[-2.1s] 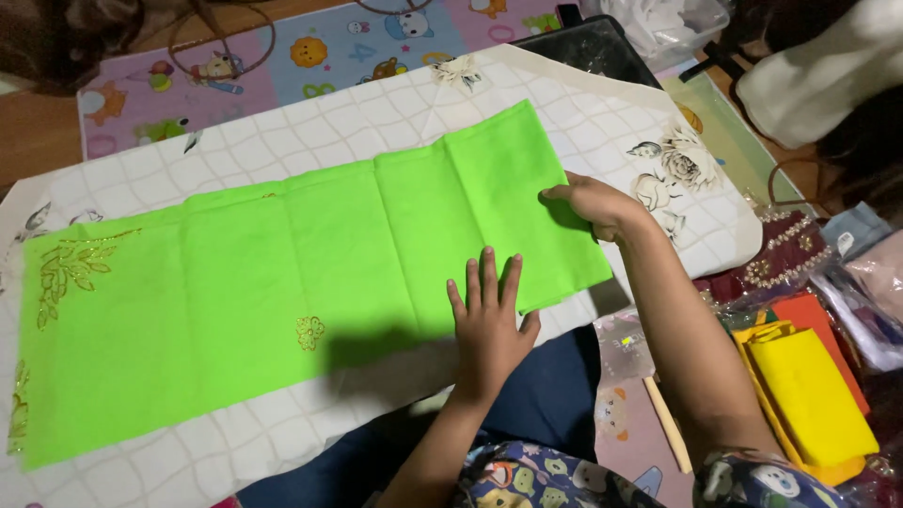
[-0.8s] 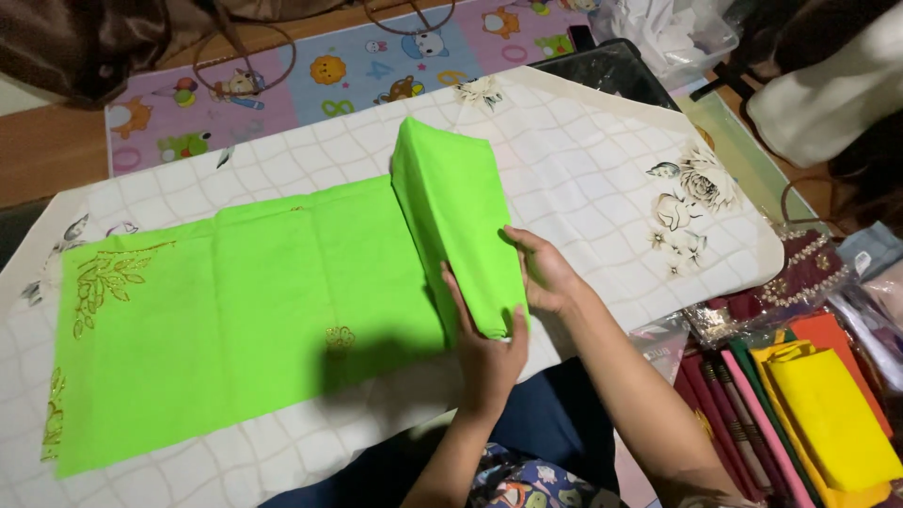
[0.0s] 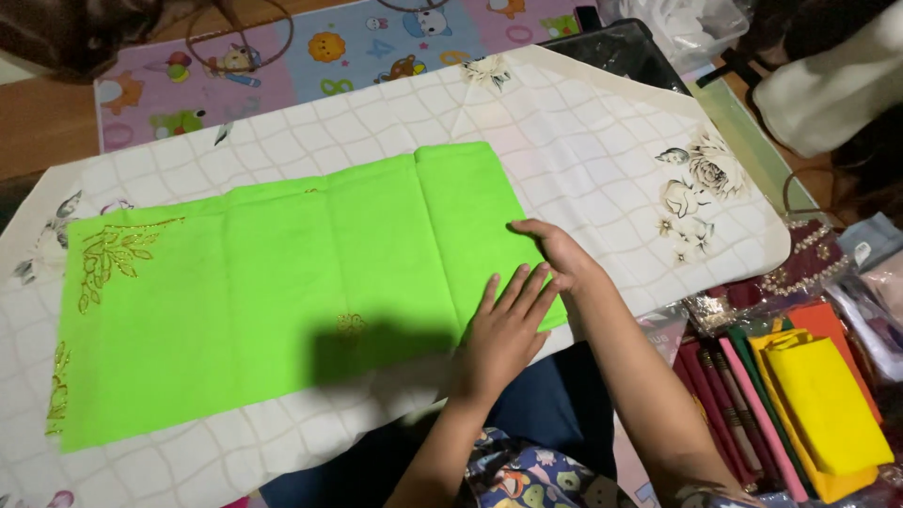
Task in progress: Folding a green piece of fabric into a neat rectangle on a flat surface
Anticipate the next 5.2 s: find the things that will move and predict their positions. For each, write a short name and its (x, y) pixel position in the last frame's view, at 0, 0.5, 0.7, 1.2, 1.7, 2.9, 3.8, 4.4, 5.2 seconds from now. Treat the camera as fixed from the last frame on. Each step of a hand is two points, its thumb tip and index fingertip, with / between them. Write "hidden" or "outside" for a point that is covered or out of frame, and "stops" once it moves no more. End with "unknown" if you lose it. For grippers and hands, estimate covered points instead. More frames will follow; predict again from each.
bright green fabric with gold embroidery: (308, 294) (309, 295) (310, 290) (312, 289) (312, 289) (307, 297) (283, 318) (278, 307) (278, 306)
left hand: (540, 327)/(560, 278) (534, 331)/(522, 314) (529, 341)/(532, 299) (526, 337)/(534, 296) (545, 346)/(533, 300) (514, 340)/(505, 288) (418, 370)/(375, 341) (456, 342)/(399, 317) (471, 339)/(395, 315)
right hand: (524, 216)/(515, 213) (484, 297)/(463, 309) (461, 264)/(431, 247) (436, 168)/(429, 133) (449, 193)/(439, 157) (521, 245)/(502, 243) (421, 299)/(416, 252) (384, 269)/(356, 243) (385, 227)/(367, 197)

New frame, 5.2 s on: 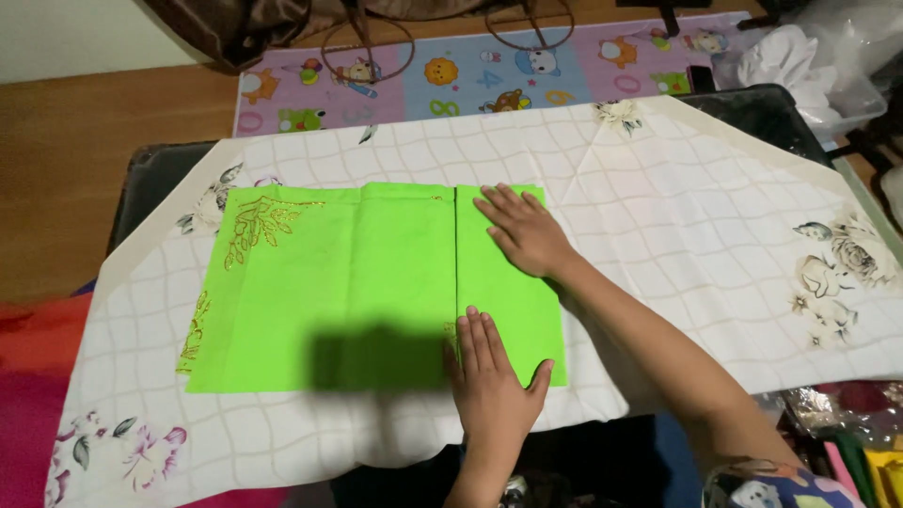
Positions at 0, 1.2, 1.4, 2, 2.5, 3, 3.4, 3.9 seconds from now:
bright green fabric with gold embroidery: (378, 288) (394, 295) (376, 294) (354, 295) (366, 284) (358, 281) (363, 282) (371, 279)
left hand: (550, 359)/(482, 318) (511, 392)/(485, 346) (523, 396)/(477, 357) (455, 354)/(426, 316) (474, 342)/(411, 310) (474, 343)/(407, 308) (473, 342)/(409, 309) (467, 343)/(421, 310)
right hand: (486, 235)/(473, 204) (523, 279)/(527, 241) (471, 280)/(490, 240) (433, 332)/(405, 318) (412, 258)/(391, 235) (387, 286)/(370, 249) (426, 213)/(428, 181) (468, 276)/(460, 281)

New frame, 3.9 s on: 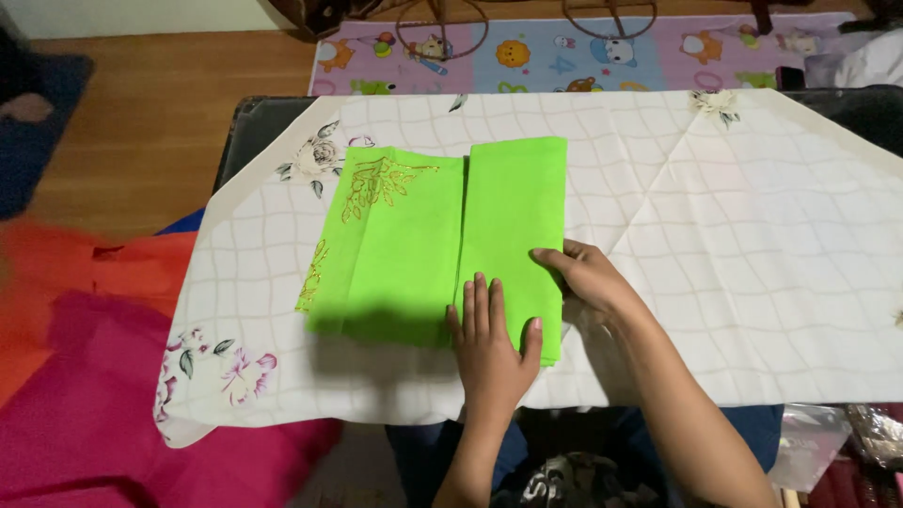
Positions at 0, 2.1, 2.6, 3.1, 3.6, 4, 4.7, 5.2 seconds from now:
bright green fabric with gold embroidery: (444, 251) (452, 259) (545, 271) (506, 267) (519, 255) (518, 259) (511, 263) (514, 254)
left hand: (535, 322)/(492, 285) (442, 354)/(433, 336) (470, 337)/(489, 313) (474, 349)/(472, 305) (482, 284)/(471, 253) (486, 285)/(469, 247) (500, 287)/(447, 264) (532, 292)/(492, 264)
right hand: (540, 256)/(530, 262) (487, 255)/(472, 254) (632, 255)/(619, 224) (501, 272)/(534, 216) (527, 287)/(524, 267) (514, 270)/(525, 224) (579, 245)/(600, 224) (523, 281)/(534, 273)

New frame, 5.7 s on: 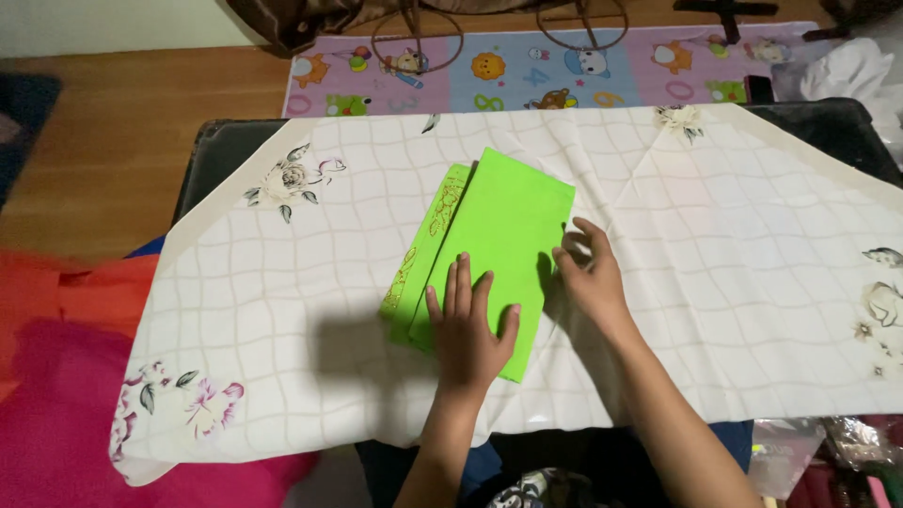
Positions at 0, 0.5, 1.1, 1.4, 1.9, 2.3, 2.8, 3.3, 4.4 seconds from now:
bright green fabric with gold embroidery: (491, 260) (518, 259) (471, 298) (468, 318) (470, 322) (466, 345) (465, 354) (465, 361) (450, 336)
left hand: (494, 297)/(472, 273) (463, 288)/(440, 257) (433, 323)/(450, 313) (451, 342)/(425, 333) (440, 356)/(446, 337) (463, 361)/(402, 354) (465, 339)/(460, 286) (456, 329)/(429, 288) (523, 422)/(543, 362)
right hand: (527, 256)/(537, 251) (540, 261)/(541, 242) (479, 362)/(472, 334) (496, 276)/(502, 238) (479, 292)/(485, 259) (468, 372)/(457, 330) (467, 363)/(465, 310) (539, 381)/(558, 331) (565, 365)/(534, 314)

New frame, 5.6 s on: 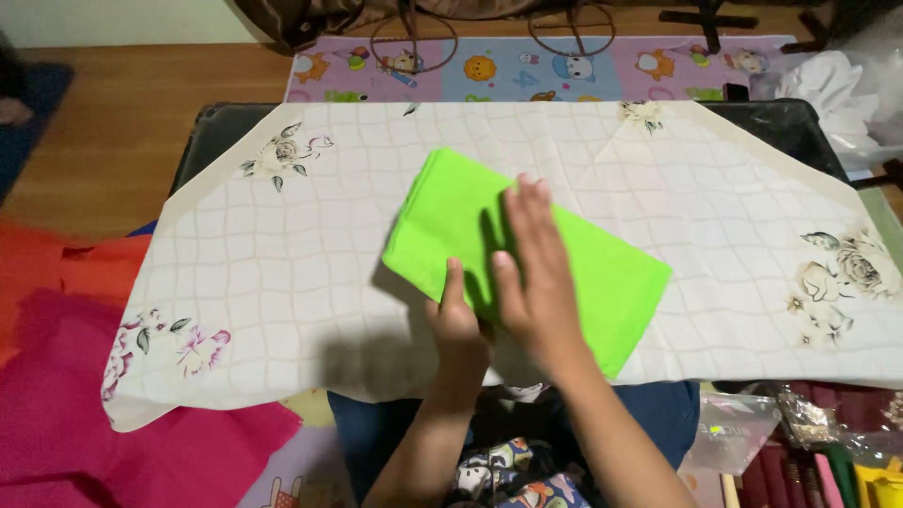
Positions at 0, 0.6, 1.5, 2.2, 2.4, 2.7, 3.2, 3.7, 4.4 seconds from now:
bright green fabric with gold embroidery: (522, 260) (508, 275) (503, 271) (522, 271) (535, 265) (619, 274) outside outside outside
left hand: (452, 242)/(446, 247) (471, 266)/(432, 231) (446, 259)/(427, 261) (441, 261)/(442, 243) (425, 258)/(430, 242) (459, 243)/(459, 234) (692, 273)/(716, 285) (890, 427)/outside outside
right hand: (504, 253)/(513, 189) (509, 250)/(523, 209) (564, 272)/(581, 243) (499, 283)/(456, 277) (563, 268)/(514, 259) (697, 318)/(636, 293) outside/(833, 481) outside outside

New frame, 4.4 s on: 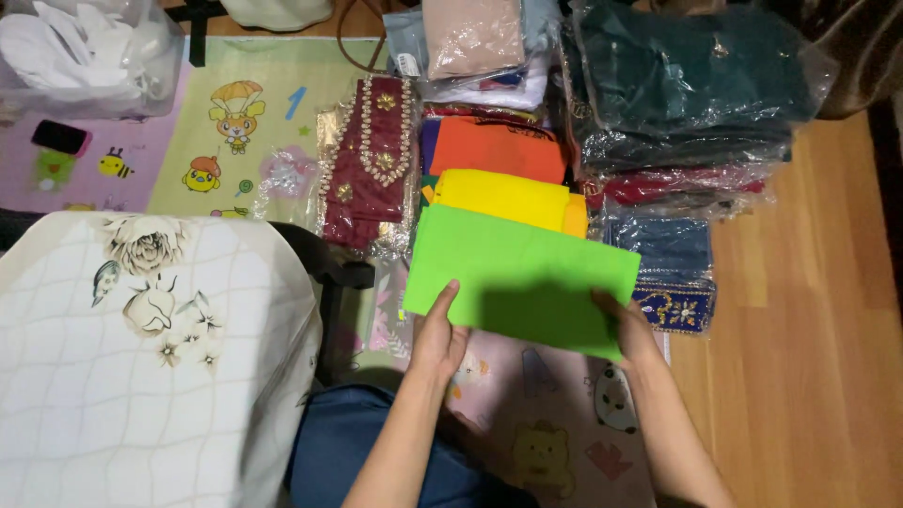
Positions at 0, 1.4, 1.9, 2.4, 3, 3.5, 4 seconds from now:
bright green fabric with gold embroidery: (519, 279) (486, 196) (468, 210) stops
left hand: (453, 286)/(451, 281) (455, 241)/(436, 244) (480, 264)/(478, 241) (470, 275)/(472, 248) (463, 270)/(476, 236) (452, 272)/(445, 239) (472, 283)/(473, 233)
right hand: (585, 292)/(587, 289) (490, 256)/(490, 220) (483, 274)/(483, 237) (494, 275)/(491, 243) (483, 230)/(486, 192) (549, 247)/(549, 214) (506, 240)/(508, 208)

